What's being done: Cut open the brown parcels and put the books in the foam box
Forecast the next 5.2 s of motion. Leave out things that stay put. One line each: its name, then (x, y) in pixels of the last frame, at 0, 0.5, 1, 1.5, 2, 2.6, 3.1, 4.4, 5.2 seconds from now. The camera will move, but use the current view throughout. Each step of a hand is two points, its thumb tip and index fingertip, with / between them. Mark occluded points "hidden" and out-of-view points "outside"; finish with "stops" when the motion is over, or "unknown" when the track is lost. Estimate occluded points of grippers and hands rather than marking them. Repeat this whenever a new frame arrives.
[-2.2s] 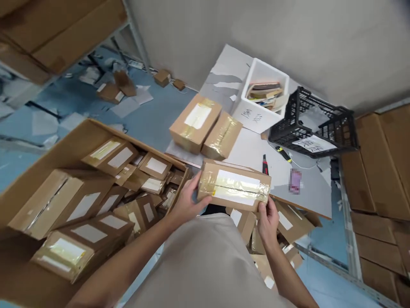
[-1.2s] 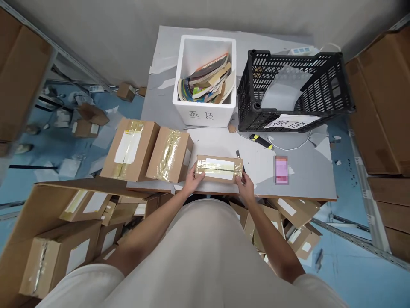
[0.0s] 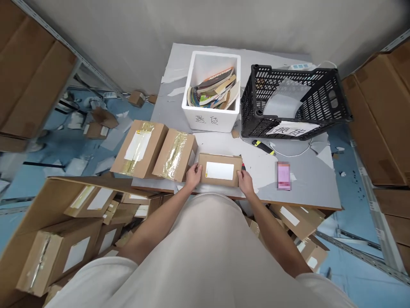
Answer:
red and black utility knife: (243, 167) (243, 167) (243, 167) (243, 167) (243, 167) (243, 167) (243, 167) (244, 173) (219, 166)
left hand: (202, 167)/(201, 165) (198, 171)/(199, 166) (203, 176)/(201, 170) (202, 166)/(202, 163) (196, 179)/(197, 168) (202, 168)/(203, 165) (197, 176)/(199, 169) (211, 175)/(197, 164) (214, 184)/(219, 174)
right hand: (240, 172)/(237, 174) (243, 175)/(239, 172) (239, 181)/(239, 174) (242, 170)/(237, 173) (237, 189)/(238, 174) (241, 171)/(237, 174) (244, 179)/(241, 174) (242, 179)/(247, 167) (226, 171)/(211, 165)

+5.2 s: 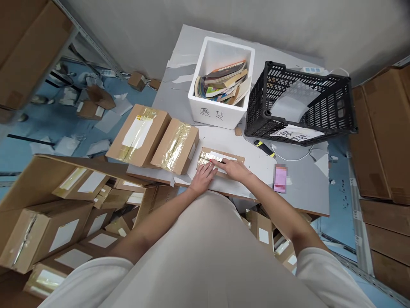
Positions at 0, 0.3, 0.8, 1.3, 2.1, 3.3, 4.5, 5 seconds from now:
red and black utility knife: (219, 162) (219, 161) (266, 174) (263, 177) (261, 176) (271, 183) (254, 185) (262, 159)
left hand: (212, 179)/(218, 170) (212, 179)/(217, 170) (210, 178)/(217, 170) (218, 179)/(220, 152) (219, 178)/(219, 151) (227, 170)/(216, 145) (226, 145)/(225, 137) (214, 165)/(207, 153)
right hand: (225, 168)/(211, 161) (227, 167)/(213, 161) (277, 187)/(258, 174) (255, 185)/(255, 175) (253, 183)/(254, 174) (260, 187)/(258, 182) (245, 184)/(242, 183) (255, 162)/(254, 160)

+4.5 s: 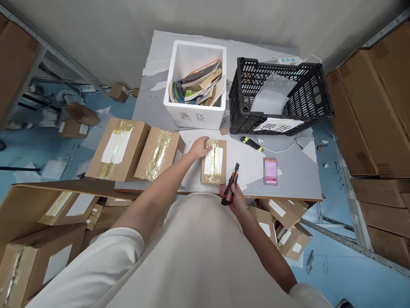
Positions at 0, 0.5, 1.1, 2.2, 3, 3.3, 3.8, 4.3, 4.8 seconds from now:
red and black utility knife: (231, 186) (240, 158) (243, 172) (247, 189) (238, 172) (239, 165) (240, 177) (241, 167) (229, 157)
left hand: (211, 146)/(209, 138) (200, 168)/(192, 157) (214, 174)/(206, 152) (214, 177)/(207, 155) (199, 176)/(188, 165) (192, 166)/(193, 164) (189, 178)/(190, 169) (195, 167)/(192, 163) (208, 171)/(211, 166)
right hand: (233, 183)/(231, 182) (240, 159)/(240, 157) (242, 173)/(244, 163) (247, 192)/(244, 180) (233, 173)/(234, 169) (233, 170)/(236, 166) (234, 179)/(236, 175) (236, 170)/(239, 166) (229, 162)/(227, 153)

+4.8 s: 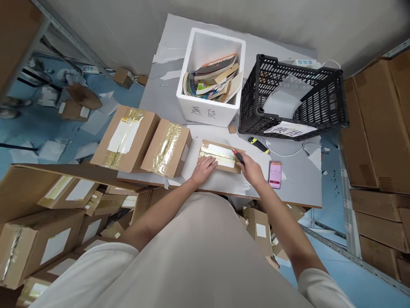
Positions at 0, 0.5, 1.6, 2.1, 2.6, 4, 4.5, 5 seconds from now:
red and black utility knife: (239, 157) (209, 149) (272, 174) (268, 172) (261, 185) (254, 177) (265, 169) (262, 173)
left hand: (215, 169)/(218, 165) (215, 167)/(218, 164) (221, 173)/(222, 145) (221, 170)/(223, 144) (220, 169)/(223, 144) (217, 149)/(211, 140) (215, 164)/(215, 147) (221, 172)/(216, 146)
right hand: (238, 163)/(236, 153) (224, 159)/(211, 151) (254, 178)/(257, 167) (252, 180)/(253, 167) (250, 191)/(249, 178) (244, 175)/(244, 175) (250, 172)/(250, 168) (249, 177)/(248, 173)

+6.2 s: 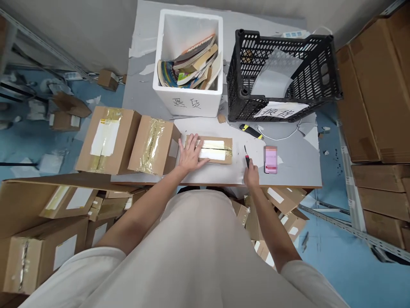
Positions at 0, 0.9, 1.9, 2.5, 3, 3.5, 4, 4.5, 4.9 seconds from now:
small brown taped parcel: (209, 150) (204, 147) (208, 155) (207, 154) (206, 154) (207, 150) (163, 135) stops
red and black utility knife: (247, 160) (235, 173) stops
yellow book with green title panel: hidden hidden hidden hidden (201, 153) (207, 140) (231, 122) (196, 139) (203, 144)
white foam wrapping sheet: hidden (173, 165) (173, 165) (173, 165) (185, 146) (183, 137) hidden (109, 96) (145, 146)
left hand: (208, 160)/(204, 142) (200, 168)/(201, 150) (207, 166)/(203, 163) (200, 167)/(185, 141) (199, 167)/(185, 142) (200, 163)/(185, 139) (195, 142)/(175, 97) (173, 141)/(182, 135) (147, 141)/(160, 141)
right hand: (247, 168)/(250, 160) (221, 137)/(219, 128) (217, 161)/(216, 163) (216, 155)/(211, 145) (200, 157)/(204, 147) (219, 141)/(211, 140) (242, 115)/(239, 113) (239, 112)/(249, 89) (212, 145)/(215, 132)

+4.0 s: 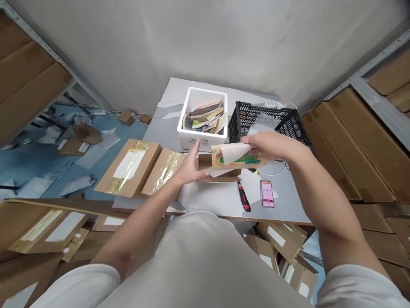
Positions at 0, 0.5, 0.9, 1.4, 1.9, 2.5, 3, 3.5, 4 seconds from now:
yellow book with green title panel: (238, 157) (215, 167) (218, 171) (220, 171) (210, 169) (215, 158) (230, 168) (215, 154) (226, 169)
white foam wrapping sheet: (231, 156) (212, 145) (186, 168) (154, 173) (143, 166) stops
left hand: (213, 169)/(200, 139) (202, 167)/(204, 164) (176, 167)/(182, 168) (164, 166)/(142, 150) (192, 164)/(196, 157) (197, 175)/(201, 174) (207, 174)/(214, 170) (193, 171)/(194, 170) (210, 182)/(212, 182)
right hand: (246, 153)/(244, 152) (247, 152)/(251, 140) (226, 172)/(226, 164) (228, 173)/(230, 165) (236, 174)/(237, 158) (227, 174)/(226, 172) (238, 145)/(236, 140) (233, 137)/(233, 138) (229, 142)/(231, 132)

